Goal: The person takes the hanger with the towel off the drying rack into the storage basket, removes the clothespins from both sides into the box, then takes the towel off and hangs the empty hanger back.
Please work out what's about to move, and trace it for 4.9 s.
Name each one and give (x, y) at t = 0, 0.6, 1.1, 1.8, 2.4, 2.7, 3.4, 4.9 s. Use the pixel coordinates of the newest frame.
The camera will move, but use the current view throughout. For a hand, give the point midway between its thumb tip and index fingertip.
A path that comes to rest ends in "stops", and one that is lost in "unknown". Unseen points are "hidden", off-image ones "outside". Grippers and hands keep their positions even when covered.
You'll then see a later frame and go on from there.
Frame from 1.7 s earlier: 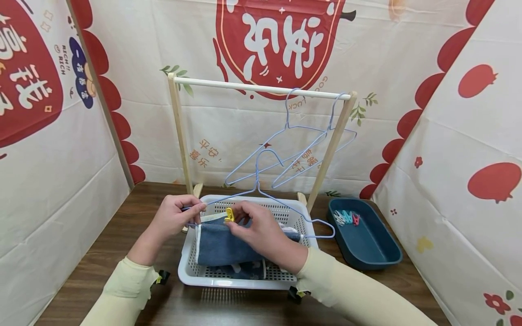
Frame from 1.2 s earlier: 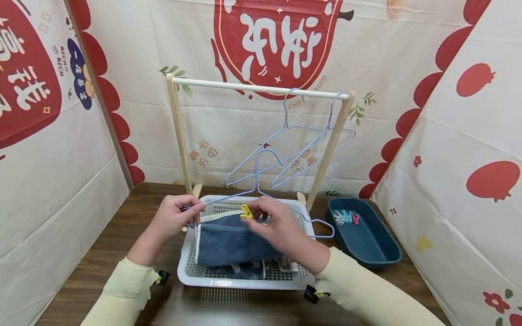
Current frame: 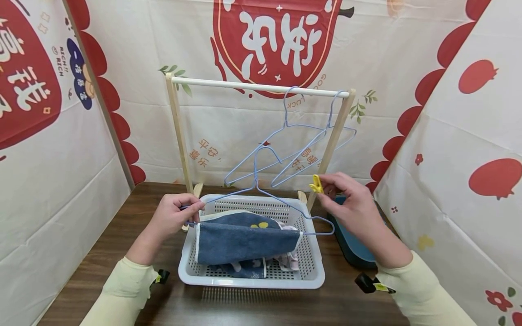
yellow clothespin: (316, 185) (347, 184) (343, 195) (339, 213) (341, 221) (342, 224) stops
right hand: (326, 188) (354, 186) (352, 198) (351, 216) (351, 223) (351, 224) (351, 218) (270, 230)

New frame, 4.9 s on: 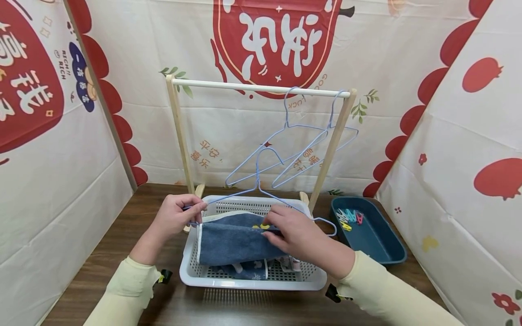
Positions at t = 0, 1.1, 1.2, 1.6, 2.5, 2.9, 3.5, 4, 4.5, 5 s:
blue towel with yellow pattern: (244, 241) (239, 242) (239, 242) (239, 239) (239, 232) (239, 229) (239, 225) (241, 221) (241, 215) (245, 208)
light blue wire hanger: (259, 206) (258, 205) (258, 205) (258, 205) (257, 204) (257, 203) (256, 200) (256, 195) (256, 189) (257, 182)
right hand: (271, 232) (259, 231) (259, 231) (259, 227) (260, 218) (262, 214) (263, 211) (265, 206) (266, 201) (270, 193)

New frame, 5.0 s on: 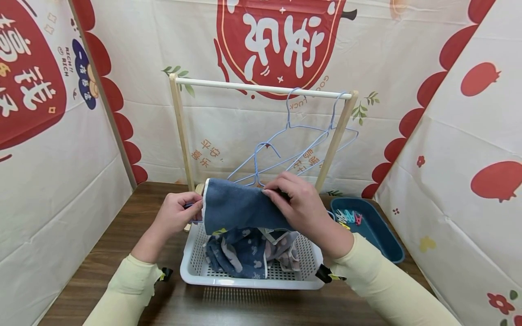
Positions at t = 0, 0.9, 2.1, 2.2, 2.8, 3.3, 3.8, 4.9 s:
blue towel with yellow pattern: (247, 207) (253, 205) (269, 203) (273, 204) (278, 208) (279, 219) (269, 235) (260, 256)
light blue wire hanger: (258, 182) (256, 170) (228, 204) (231, 204) (240, 201) (242, 201) (251, 200) (255, 201)
right hand: (272, 193) (279, 181) (305, 160) (307, 159) (319, 154) (316, 163) (290, 191) (271, 252)

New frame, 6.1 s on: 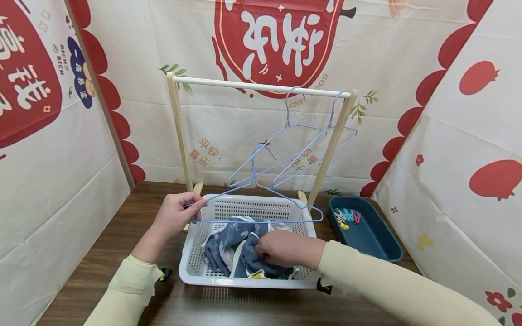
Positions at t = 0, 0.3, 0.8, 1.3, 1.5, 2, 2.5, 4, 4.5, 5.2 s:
light blue wire hanger: (254, 201) (254, 201) (254, 200) (257, 204) (258, 207) (260, 211) (257, 198) (192, 139) (201, 130) (212, 133)
left hand: (214, 206) (214, 206) (212, 205) (214, 209) (214, 211) (214, 211) (208, 204) (139, 170) (153, 156) (173, 152)
right hand: (273, 261) (273, 253) (300, 232) (314, 225) stops

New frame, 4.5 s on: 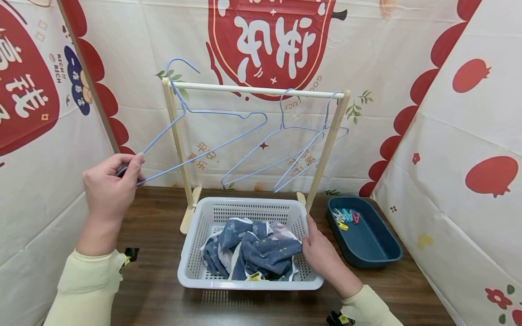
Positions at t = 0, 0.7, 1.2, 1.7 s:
light blue wire hanger: (197, 133) (207, 136) (209, 144) hidden
left hand: (149, 160) (169, 156) (174, 165) unknown

